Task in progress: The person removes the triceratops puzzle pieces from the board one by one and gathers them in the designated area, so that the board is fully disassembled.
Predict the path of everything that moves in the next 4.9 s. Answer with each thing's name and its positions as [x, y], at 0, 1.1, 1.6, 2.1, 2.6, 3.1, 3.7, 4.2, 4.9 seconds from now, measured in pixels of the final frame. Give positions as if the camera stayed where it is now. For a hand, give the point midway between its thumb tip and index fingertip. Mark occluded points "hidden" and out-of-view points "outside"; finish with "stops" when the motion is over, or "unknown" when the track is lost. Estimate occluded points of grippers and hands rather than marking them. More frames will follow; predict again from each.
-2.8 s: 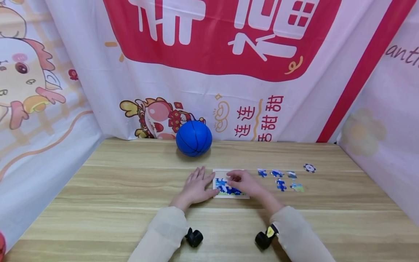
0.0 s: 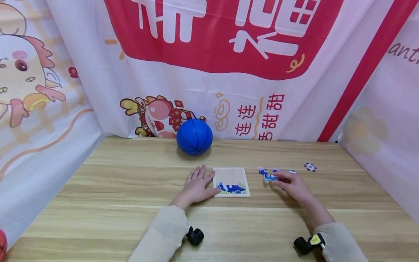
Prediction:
right hand: [268, 176] [266, 181] [266, 181] [268, 174] [251, 177] [239, 187] stops

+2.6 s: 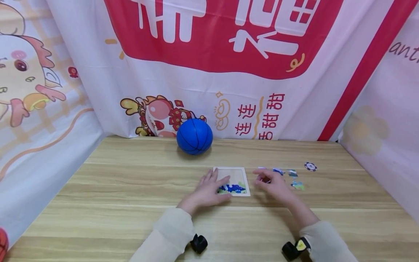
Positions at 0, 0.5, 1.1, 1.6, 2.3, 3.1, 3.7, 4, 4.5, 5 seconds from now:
green and blue corner puzzle piece: [241, 188] [241, 188] [241, 188] [240, 187] [241, 187] [248, 181] [286, 177] [301, 180] [308, 193] [306, 199]
right hand: [251, 177] [239, 187] [239, 189] [240, 188] [239, 187] [246, 180] [285, 176] [299, 180] [309, 193] [305, 197]

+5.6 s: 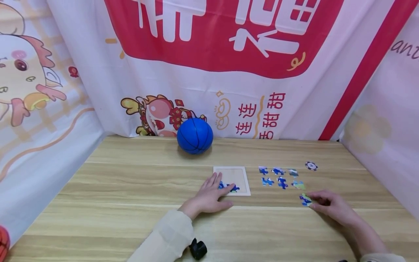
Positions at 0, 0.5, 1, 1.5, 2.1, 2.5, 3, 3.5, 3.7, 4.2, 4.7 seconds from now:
right hand: [305, 199] [303, 197] [300, 181] [261, 174] [232, 186] stops

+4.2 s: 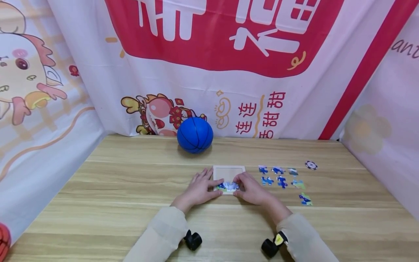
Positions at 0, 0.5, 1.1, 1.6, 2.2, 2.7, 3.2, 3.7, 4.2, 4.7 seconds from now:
dark blue puzzle piece: [232, 186] [232, 186] [234, 184] [267, 179] [291, 196] stops
right hand: [230, 187] [230, 186] [231, 184] [265, 179] [290, 194] [286, 195] [286, 195] [285, 185] [251, 179] [225, 182]

